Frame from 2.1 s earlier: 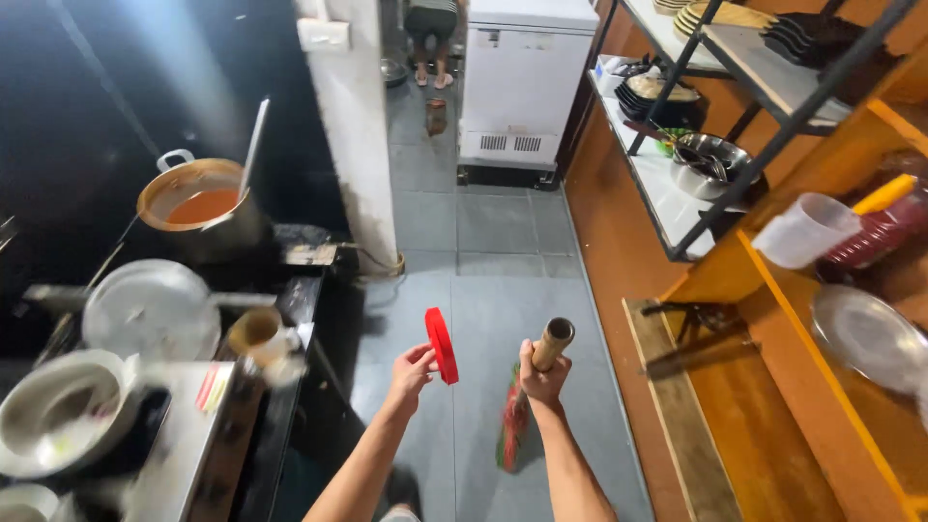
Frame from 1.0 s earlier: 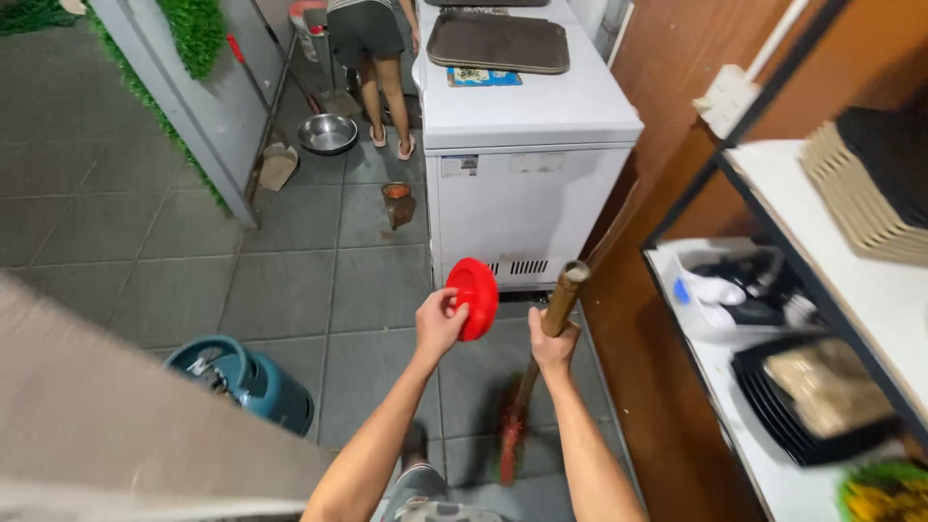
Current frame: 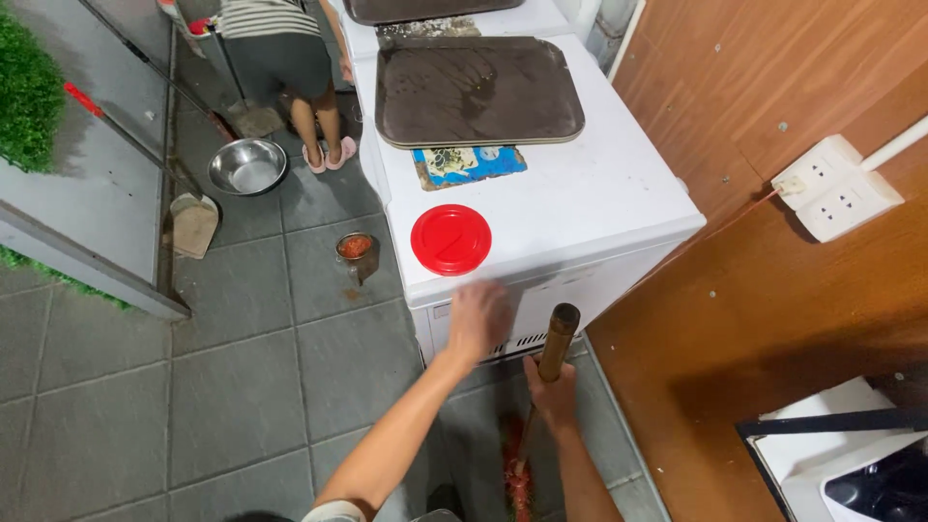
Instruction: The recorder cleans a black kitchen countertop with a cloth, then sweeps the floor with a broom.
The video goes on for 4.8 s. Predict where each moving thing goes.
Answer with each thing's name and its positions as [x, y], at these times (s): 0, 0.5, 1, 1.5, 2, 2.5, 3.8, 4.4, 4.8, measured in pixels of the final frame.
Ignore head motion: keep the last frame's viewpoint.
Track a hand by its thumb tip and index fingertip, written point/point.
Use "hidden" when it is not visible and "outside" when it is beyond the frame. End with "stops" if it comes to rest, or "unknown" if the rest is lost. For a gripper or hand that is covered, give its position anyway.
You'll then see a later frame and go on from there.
bamboo-handled broom with red and green bristles: [539, 397] [637, 493] outside outside hidden hidden hidden hidden hidden
left hand: [503, 308]/[504, 293] [643, 463]/[671, 450] outside outside unknown
right hand: [527, 358]/[531, 374] [650, 453]/[650, 463] outside unknown

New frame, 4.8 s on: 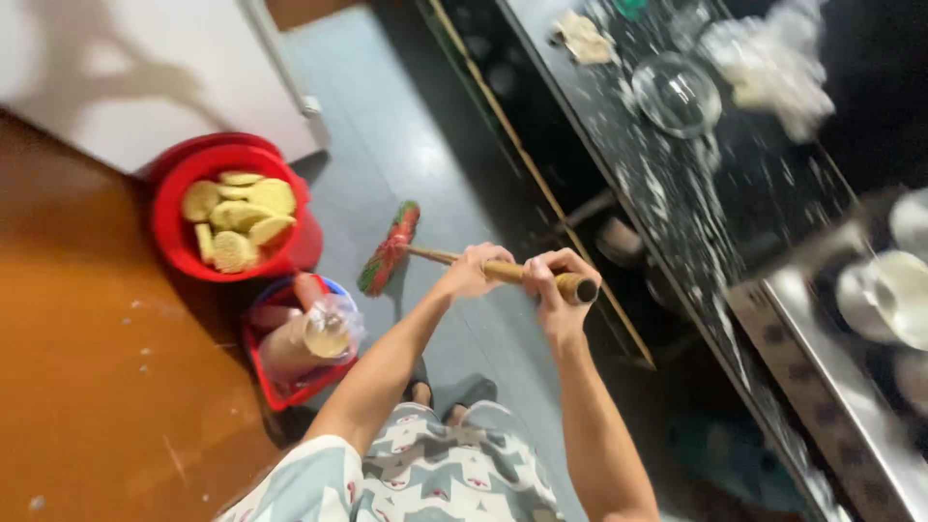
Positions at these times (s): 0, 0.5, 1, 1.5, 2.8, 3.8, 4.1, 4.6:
bamboo-handled broom with red and green bristles: [458, 261] [551, 311] [393, 182] [354, 115] [281, 2] outside outside [414, 116]
left hand: [507, 279]/[510, 265] [604, 323]/[604, 316] [455, 206]/[455, 192] [410, 146]/[407, 136] [346, 50]/[337, 38] [418, 0]/outside [421, 61]/[419, 50] [433, 191]/[432, 183]
right hand: [536, 268]/[536, 279] [677, 333]/[677, 347] [498, 190]/[502, 198] [370, 81]/[372, 94] outside outside outside [401, 105]/[395, 114]

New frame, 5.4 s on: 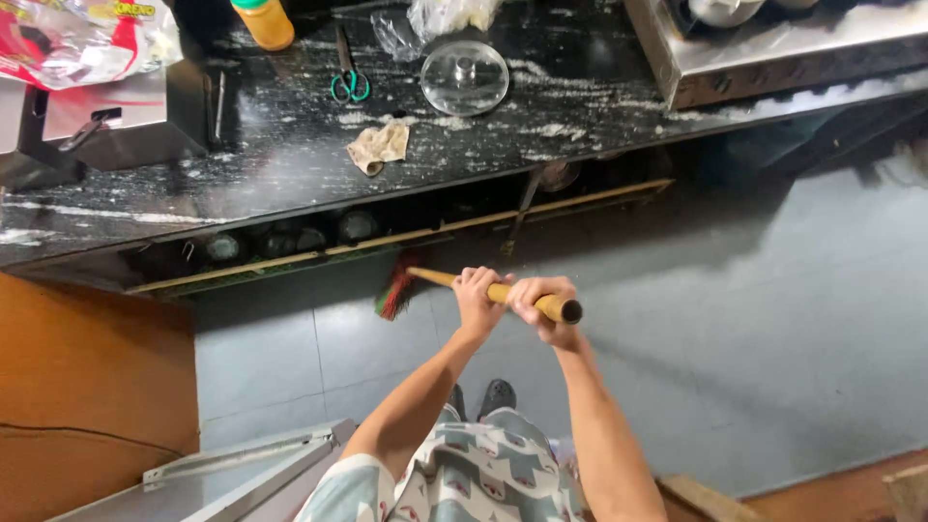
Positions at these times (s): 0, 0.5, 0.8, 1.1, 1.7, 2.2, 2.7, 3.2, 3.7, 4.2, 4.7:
bamboo-handled broom with red and green bristles: [455, 281] [472, 292] [489, 312] [476, 304] [491, 291] [495, 299] [475, 299] [546, 287] [595, 273] [590, 255] [624, 256]
left hand: [512, 281]/[500, 286] [527, 321]/[515, 316] [542, 344]/[543, 334] [546, 325]/[530, 326] [532, 332]/[530, 323] [549, 332]/[546, 319] [487, 312]/[489, 304] [557, 292]/[561, 291] [604, 291]/[603, 275] [620, 263]/[614, 258] [667, 275]/[660, 268]
right hand: [525, 304]/[532, 310] [528, 337]/[533, 353] [557, 342]/[561, 363] [559, 348]/[564, 361] [548, 344]/[550, 358] [582, 325]/[585, 343] [515, 290]/[523, 306] [544, 278]/[559, 288] [699, 254]/[711, 272] [694, 236]/[700, 250] [755, 241]/[757, 254]

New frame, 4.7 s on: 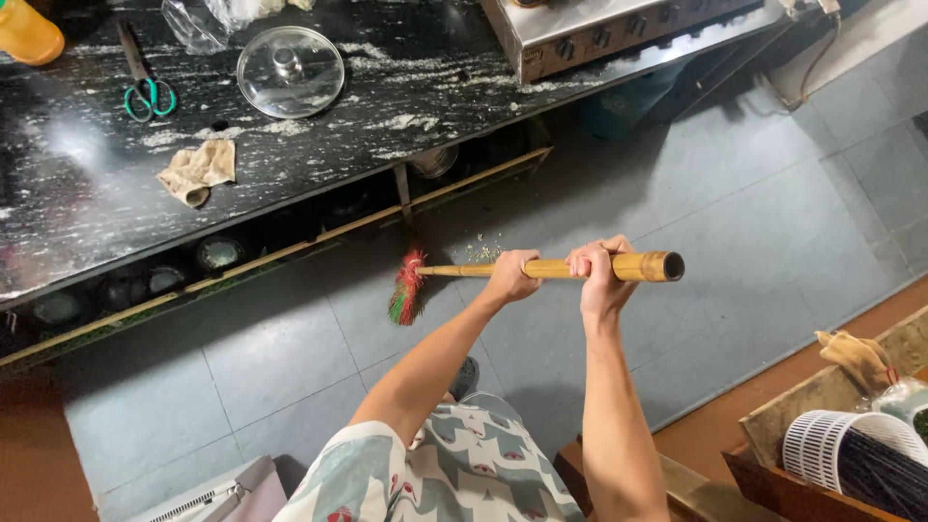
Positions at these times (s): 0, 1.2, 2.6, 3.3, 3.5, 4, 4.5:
bamboo-handled broom with red and green bristles: [490, 270] [519, 291] [566, 257] [645, 205] [623, 202] [656, 205] [642, 207]
left hand: [545, 275]/[537, 268] [566, 293]/[560, 284] [596, 256]/[595, 249] [676, 212]/[672, 205] [656, 203]/[650, 206] [676, 215]/[675, 209] [669, 221]/[671, 210]
right hand: [595, 246]/[598, 260] [601, 272]/[610, 285] [670, 229]/[680, 240] [762, 175]/[771, 187] [739, 180]/[748, 190] [769, 183]/[777, 190] [764, 194]/[771, 200]

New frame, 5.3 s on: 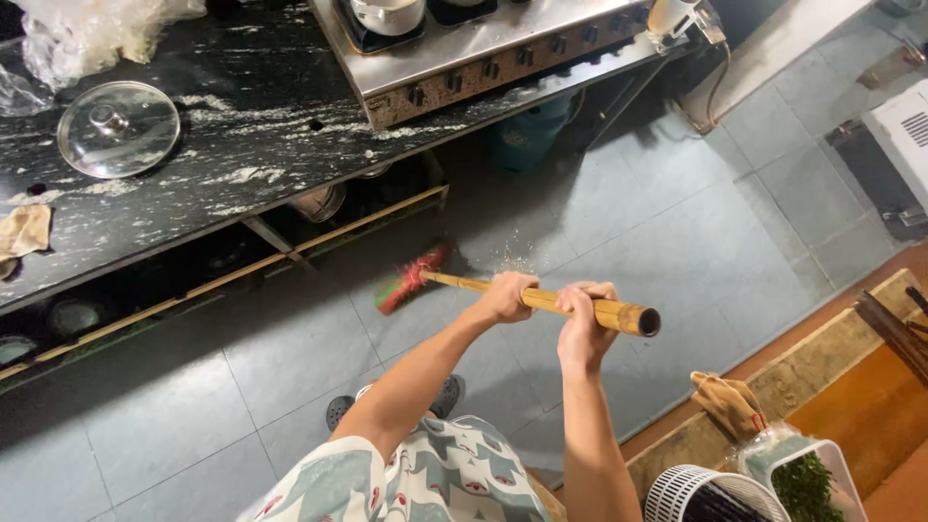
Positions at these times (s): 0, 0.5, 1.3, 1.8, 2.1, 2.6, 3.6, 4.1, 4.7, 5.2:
bamboo-handled broom with red and green bristles: [487, 289] [485, 275] [480, 276] [470, 290] [543, 260] [644, 189] [579, 132] [636, 209] [578, 351] [651, 257]
left hand: [536, 303]/[532, 295] [525, 286]/[523, 281] [536, 299]/[526, 288] [528, 289]/[518, 284] [563, 266]/[557, 257] [650, 213]/[646, 200] [588, 158]/[590, 164] [669, 209]/[648, 203] [625, 344]/[621, 328] [658, 263]/[662, 252]
right hand: [573, 289]/[581, 298] [564, 289]/[571, 299] [581, 273]/[591, 291] [538, 263]/[547, 276] [560, 240]/[567, 249] [685, 168]/[690, 179] [574, 85]/[579, 95] [597, 227]/[631, 236] [577, 346]/[581, 360] [638, 259]/[637, 270]

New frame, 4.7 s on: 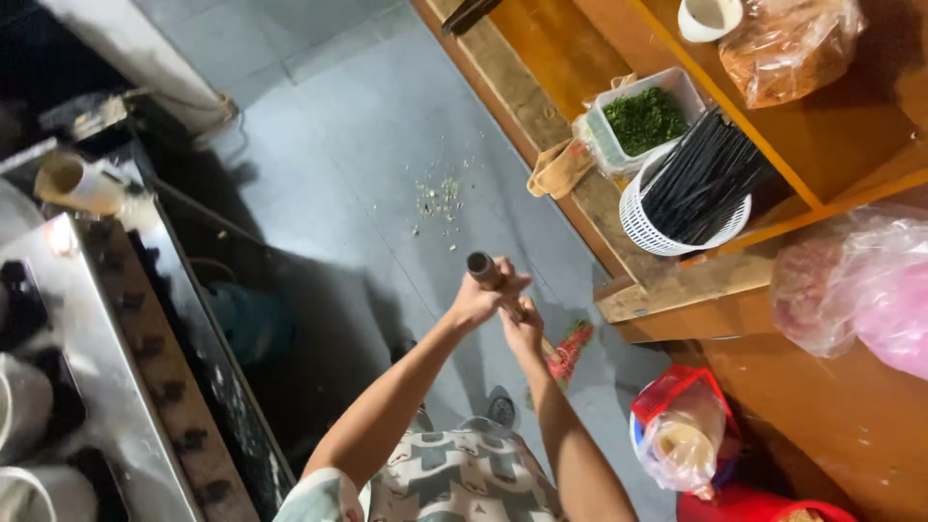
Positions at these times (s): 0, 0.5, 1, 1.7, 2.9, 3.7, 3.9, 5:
bamboo-handled broom with red and green bristles: [516, 312] [417, 232] [430, 176] [450, 165] [435, 109] [338, 20] [346, 20] outside
left hand: [523, 282]/[505, 283] [441, 248]/[428, 242] [422, 159]/[405, 150] [439, 135]/[434, 133] [407, 63]/[401, 60] outside outside outside
right hand: [501, 298]/[513, 293] [408, 229]/[421, 231] [430, 192]/[439, 185] [448, 188]/[449, 181] [435, 124]/[441, 132] [349, 53]/[352, 55] [357, 63]/[358, 49] [319, 40]/[312, 41]

